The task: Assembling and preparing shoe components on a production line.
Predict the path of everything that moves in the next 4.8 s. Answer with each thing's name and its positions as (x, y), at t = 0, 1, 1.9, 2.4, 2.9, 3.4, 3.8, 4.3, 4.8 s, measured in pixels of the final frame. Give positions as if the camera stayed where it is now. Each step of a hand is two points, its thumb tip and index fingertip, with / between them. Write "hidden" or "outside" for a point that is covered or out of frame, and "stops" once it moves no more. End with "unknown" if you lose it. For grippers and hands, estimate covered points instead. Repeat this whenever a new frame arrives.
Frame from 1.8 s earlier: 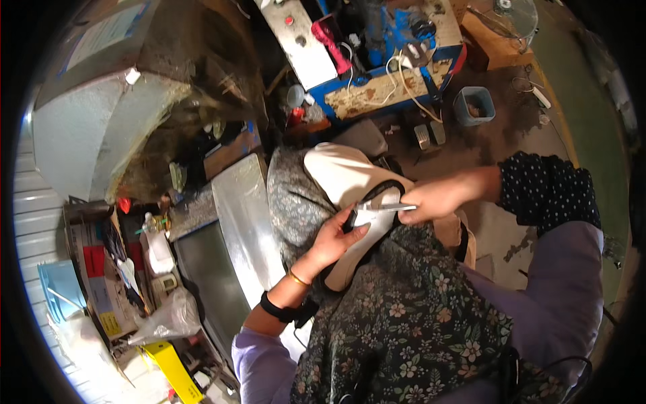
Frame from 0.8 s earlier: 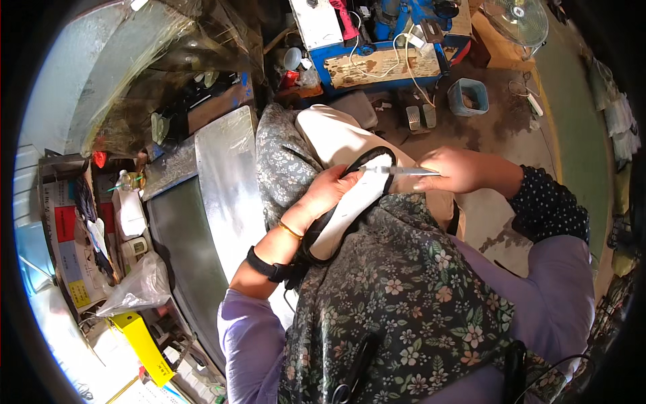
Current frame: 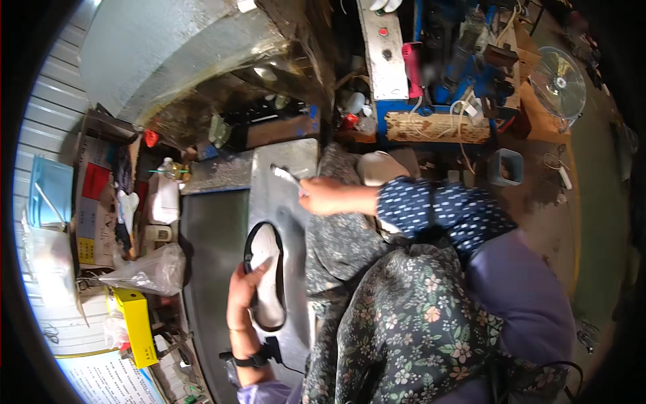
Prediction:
black shoe with white insole: (265, 276) (281, 275) stops
metal lasting pliers: (290, 179) (280, 222) stops
pink handheld fan: (412, 69) (412, 72) (414, 63) (412, 64) (411, 62) (411, 60) (422, 55) (412, 50) (413, 63)
left hand: (267, 265)/(262, 262) (331, 269)/(324, 263) (323, 268)/(320, 254) (325, 262)/(321, 251) (323, 263)/(321, 251) (321, 265)/(320, 250) (323, 267)/(319, 253) (326, 260)/(322, 254) (327, 262)/(324, 250)
right hand: (302, 201)/(308, 193) (411, 89)/(414, 79) (419, 87)/(429, 81) (416, 92)/(431, 82) (415, 89)/(430, 80) (415, 88)/(427, 80) (417, 77)/(427, 66) (416, 72)/(422, 58) (416, 89)/(426, 75)

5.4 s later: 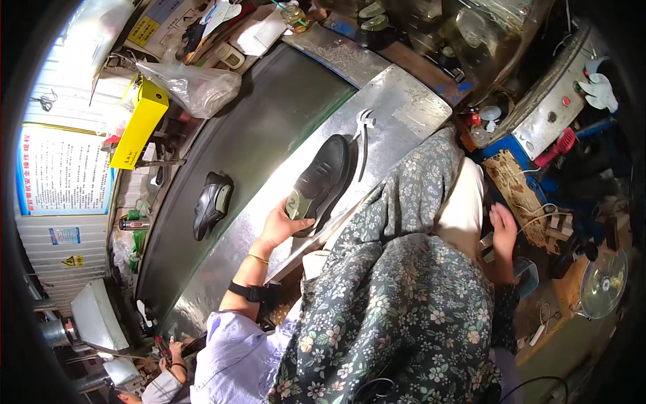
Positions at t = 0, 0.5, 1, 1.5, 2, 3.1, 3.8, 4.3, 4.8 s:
black shoe with white insole: (321, 184) (361, 268) (553, 224) hidden hidden hidden hidden hidden hidden
black shoe with white insole: (211, 205) (211, 205) (211, 205) (211, 205) (211, 205) hidden (394, 196) (400, 224) (405, 221)
left hand: (310, 221)/(294, 196) (325, 224)/(341, 234) (414, 236)/(427, 219) (398, 247)/(410, 240) (401, 247)/(412, 238) (293, 180)/(285, 159) (348, 197)/(390, 164) (418, 154)/(429, 170) (427, 216)/(433, 166)
right hand: (496, 212)/(495, 204) (385, 269)/(381, 241) (530, 285)/(561, 248) unknown

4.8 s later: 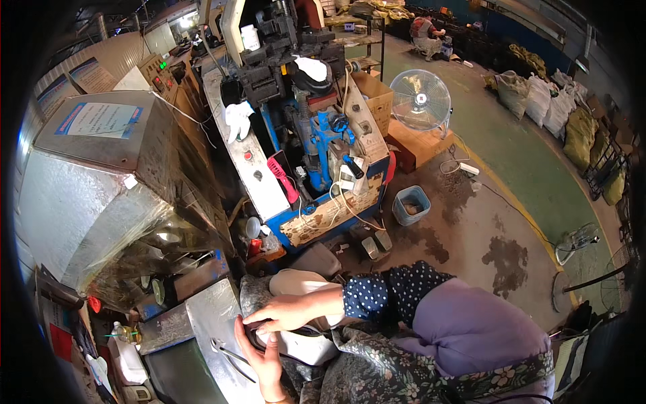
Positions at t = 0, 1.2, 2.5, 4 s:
black shoe with white insole: (311, 73) (311, 73) (311, 73) (298, 365)
black shoe with white insole: (295, 343) (289, 344) (276, 345) (238, 384)
left hand: (274, 336)/(239, 321) (265, 326)/(252, 318) (302, 361)/(289, 354) (284, 352)/(275, 346)
right hand: (266, 335)/(251, 325) (282, 329)/(285, 318) (279, 332)/(280, 314) (298, 341)/(288, 336)

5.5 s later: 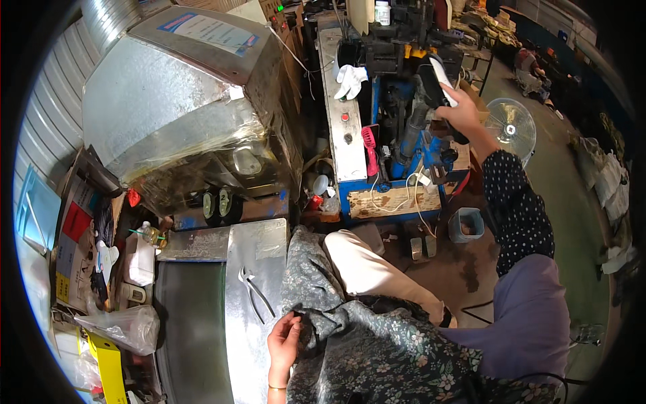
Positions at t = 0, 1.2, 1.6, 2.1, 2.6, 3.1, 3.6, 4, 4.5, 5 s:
black shoe with white insole: (440, 87) (425, 77) hidden hidden hidden (423, 112) stops
black shoe with white insole: hidden outside outside outside outside (274, 352) (294, 347) (295, 330) (291, 327) (284, 329)
left hand: (297, 325)/(292, 314) (292, 322)/(291, 316) outside outside outside (324, 334)/(284, 299) (318, 289)/(291, 269) (304, 281)/(284, 266) (305, 287)/(296, 275) (287, 280)/(292, 267)
right hand: (440, 110)/(442, 84) (428, 90)/(428, 74) unknown

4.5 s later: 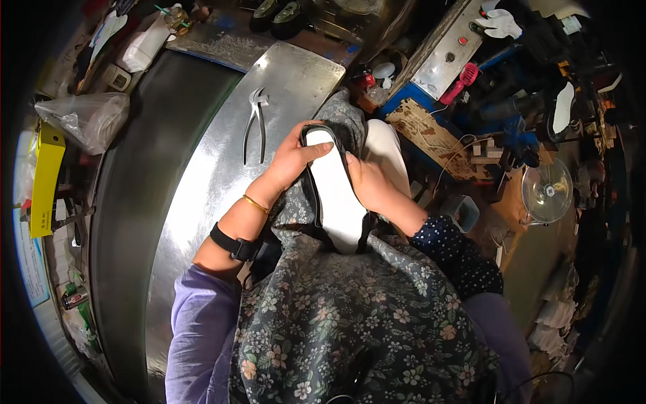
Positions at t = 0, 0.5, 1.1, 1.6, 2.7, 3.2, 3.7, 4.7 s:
black shoe with white insole: (334, 189) (339, 185) (328, 169) (352, 232) (358, 210) (357, 214) (351, 217) (224, 162)
metal lasting pliers: (255, 123) (255, 123) (255, 123) (255, 123) (406, 200) (401, 208) (408, 207) (268, 91)
left hand: (331, 145)/(326, 125) (319, 123)/(330, 113) (317, 167)/(299, 143) (348, 197)/(358, 178) (373, 214)/(380, 188) (391, 189)/(390, 191) (379, 217)/(375, 190) (267, 202)/(277, 182)
right hand: (343, 161)/(345, 168) (353, 191)/(350, 166) (329, 175)/(342, 151) (355, 173)/(335, 153) (409, 229)/(407, 230) (398, 218)/(406, 212) (407, 220)/(407, 228) (406, 106)/(407, 89)

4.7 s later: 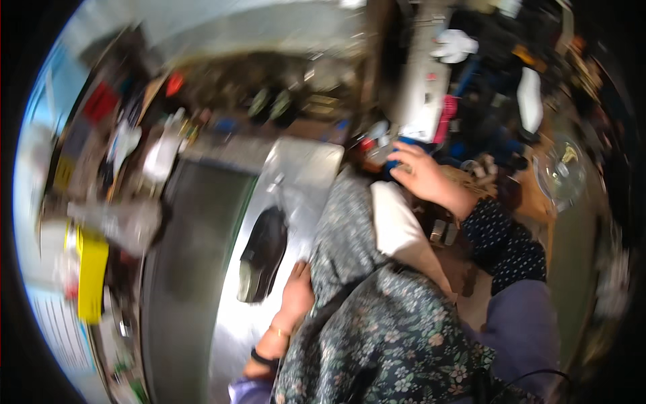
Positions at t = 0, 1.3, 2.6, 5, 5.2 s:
black shoe with white insole: (528, 101) (409, 174) (313, 115) stops
black shoe with white insole: (262, 255) (262, 255) (337, 308) (545, 84) hidden
left hand: (305, 281)/(309, 263) (356, 205)/(373, 185) (276, 289)/(293, 302) (209, 325)/(200, 325) (192, 357)/(194, 367)
right hand: (395, 174)/(392, 158) (422, 255)/(450, 181) (335, 282)/(320, 277) (522, 92)/(518, 78) (461, 175)/(455, 163)

